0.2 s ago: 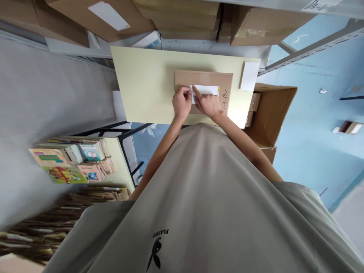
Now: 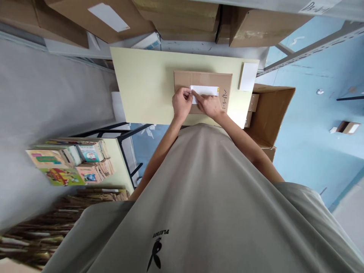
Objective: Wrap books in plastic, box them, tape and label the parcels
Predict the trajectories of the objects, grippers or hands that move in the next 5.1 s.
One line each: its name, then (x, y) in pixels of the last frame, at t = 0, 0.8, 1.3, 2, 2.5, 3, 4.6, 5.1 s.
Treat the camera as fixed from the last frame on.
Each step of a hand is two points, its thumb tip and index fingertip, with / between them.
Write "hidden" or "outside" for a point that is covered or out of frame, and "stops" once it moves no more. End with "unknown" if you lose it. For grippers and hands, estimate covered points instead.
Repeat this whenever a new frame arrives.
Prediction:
small labeled cardboard parcel: (203, 91) (203, 91) (203, 91) (205, 94) (209, 98) (211, 108) (235, 125) (238, 118)
left hand: (191, 92)/(190, 92) (194, 98)/(191, 92) (178, 111)/(185, 104) (170, 104)/(173, 100) (180, 116)/(182, 102) (196, 107)/(196, 98) (232, 121)/(234, 116) unknown
right hand: (199, 100)/(194, 85) (200, 108)/(194, 102) (235, 112)/(234, 109) (226, 119)/(225, 112) (227, 120)/(226, 115) (227, 129)/(228, 120) (235, 131)/(236, 132) (239, 127)/(238, 126)

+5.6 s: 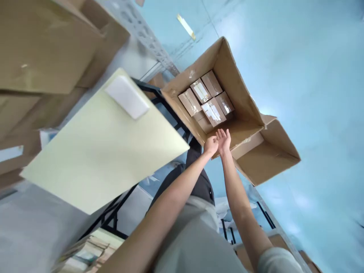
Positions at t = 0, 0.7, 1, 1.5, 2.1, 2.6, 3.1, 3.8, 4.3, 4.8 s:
teal and white book: (86, 260) (86, 260) (86, 260) (86, 260) (89, 255) (90, 253) outside outside outside outside
right hand: (227, 130)/(220, 128) outside outside outside (92, 252)/(99, 253) (94, 251)/(95, 251) outside outside outside outside

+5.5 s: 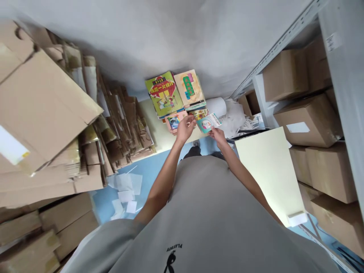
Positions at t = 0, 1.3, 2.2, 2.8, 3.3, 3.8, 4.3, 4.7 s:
teal and white book: (209, 124) (201, 116) stops
orange book with green title: (189, 87) (191, 90) (286, 158) (317, 186) (315, 190) (313, 181) (313, 195) (309, 185)
left hand: (196, 120)/(195, 118) (179, 103)/(179, 105) (284, 158)/(268, 155) (320, 196)/(304, 187) (326, 196)/(311, 182) (319, 197)/(306, 189) (326, 199)/(308, 186) (322, 199)/(307, 187)
right hand: (209, 125)/(210, 131) (193, 96)/(195, 99) (297, 170)/(290, 160) (323, 201)/(322, 190) (336, 207)/(320, 193) (324, 202)/(319, 187) (336, 213)/(315, 199) (324, 205)/(323, 192)

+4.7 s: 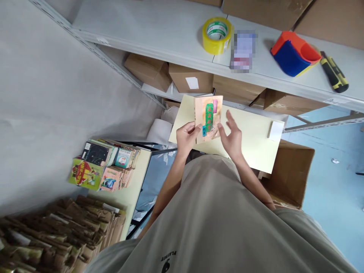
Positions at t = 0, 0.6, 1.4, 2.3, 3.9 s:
orange book with green title: (208, 118) (214, 122) (212, 123) (210, 126) (223, 120)
left hand: (206, 124)/(203, 124) (200, 126)/(205, 124) (202, 126)/(196, 116) (195, 125)/(190, 127) (216, 132)/(223, 122)
right hand: (215, 125)/(219, 112) (220, 122)/(217, 121) (218, 122)/(215, 124) (220, 127)/(218, 124) (210, 126)/(213, 128)

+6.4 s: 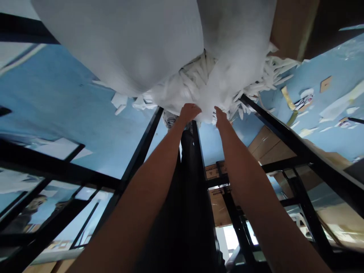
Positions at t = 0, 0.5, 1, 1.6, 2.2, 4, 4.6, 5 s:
translucent white wrapping sheet: (208, 95) (199, 113) hidden hidden hidden outside (273, 269) (262, 250)
left hand: (199, 112)/(197, 111) (190, 137)/(188, 136) unknown

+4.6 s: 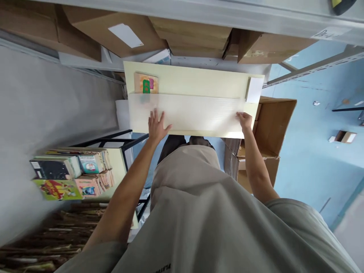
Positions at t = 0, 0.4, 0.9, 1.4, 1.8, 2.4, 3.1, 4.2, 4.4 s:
orange book with green title: (147, 89) (147, 89) (147, 89) (151, 90) (145, 80) (207, 115) (212, 117) (209, 113) (209, 113)
translucent white wrapping sheet: (191, 113) (186, 114) (177, 113) (177, 116) (180, 116) (181, 115) (186, 116) (173, 114) (173, 113)
left hand: (176, 125)/(165, 112) (166, 124)/(157, 110) (149, 113)/(154, 109) (145, 90)/(145, 88) (141, 78)/(140, 76) (200, 111)/(198, 113) (205, 113)/(203, 114) (205, 116)/(201, 111) (205, 117)/(199, 110)
right hand: (236, 112)/(238, 116) (238, 112)/(240, 112) (155, 109)/(156, 117) stops

